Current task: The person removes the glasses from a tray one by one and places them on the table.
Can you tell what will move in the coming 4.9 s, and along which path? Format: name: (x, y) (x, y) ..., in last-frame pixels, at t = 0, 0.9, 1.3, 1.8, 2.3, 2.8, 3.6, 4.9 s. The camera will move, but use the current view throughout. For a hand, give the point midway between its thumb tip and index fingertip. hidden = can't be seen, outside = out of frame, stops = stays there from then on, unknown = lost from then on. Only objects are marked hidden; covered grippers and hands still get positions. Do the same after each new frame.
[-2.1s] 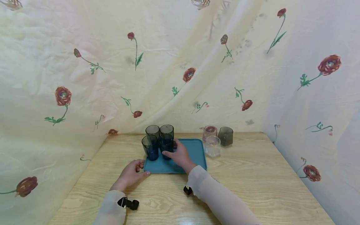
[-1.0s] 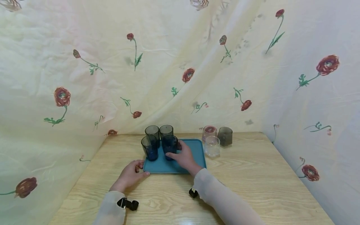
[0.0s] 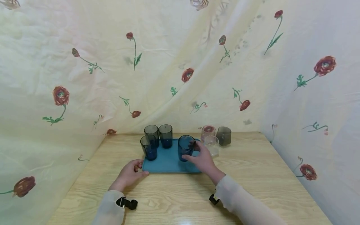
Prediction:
smoky gray glass tumbler: (186, 148) (207, 154) (212, 154) stops
right hand: (192, 149) (212, 155) (218, 155) (221, 155) (221, 155) (221, 156) (221, 155) (215, 139)

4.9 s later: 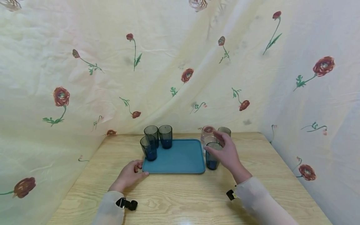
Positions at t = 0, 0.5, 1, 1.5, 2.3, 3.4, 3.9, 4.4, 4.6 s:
right hand: (215, 139) (193, 137) (183, 138) (177, 139) (162, 144) (155, 146) (156, 146) (159, 146) (160, 145)

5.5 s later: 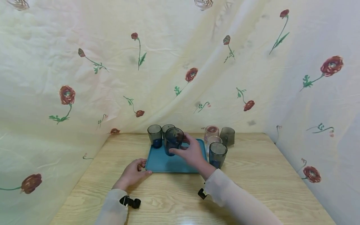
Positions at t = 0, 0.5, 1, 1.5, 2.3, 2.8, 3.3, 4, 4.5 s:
smoky gray glass tumbler: (174, 142) (187, 141) (210, 137) (238, 132) (244, 143) (237, 151) (236, 155) stops
right hand: (178, 142) (193, 142) (217, 138) (244, 133) (250, 142) (244, 150) (242, 154) stops

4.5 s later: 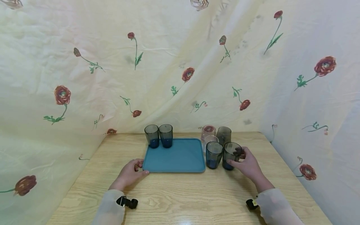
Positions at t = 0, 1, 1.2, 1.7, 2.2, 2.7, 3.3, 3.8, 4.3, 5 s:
right hand: (237, 154) (242, 146) (243, 142) (230, 131) (207, 125) (191, 123) (178, 126) (175, 128) (174, 128) (172, 129)

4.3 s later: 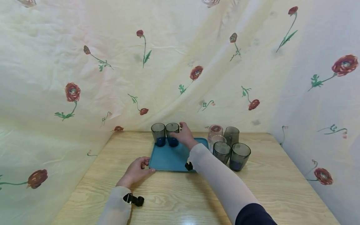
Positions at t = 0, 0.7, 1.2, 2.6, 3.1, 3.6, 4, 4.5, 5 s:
smoky gray glass tumbler: (173, 134) (173, 135) (173, 134) (177, 130) (185, 137) (197, 147) (209, 156) (224, 168) (235, 173)
right hand: (180, 127) (178, 128) (180, 129) (184, 126) (193, 133) (205, 144) (216, 153) (232, 164) (243, 168)

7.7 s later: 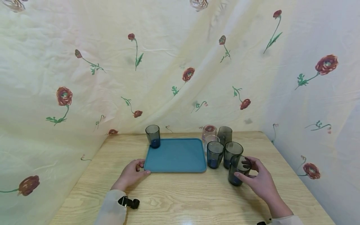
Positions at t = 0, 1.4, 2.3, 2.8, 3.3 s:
right hand: (246, 164) (235, 145) (188, 133) (173, 130) (167, 131)

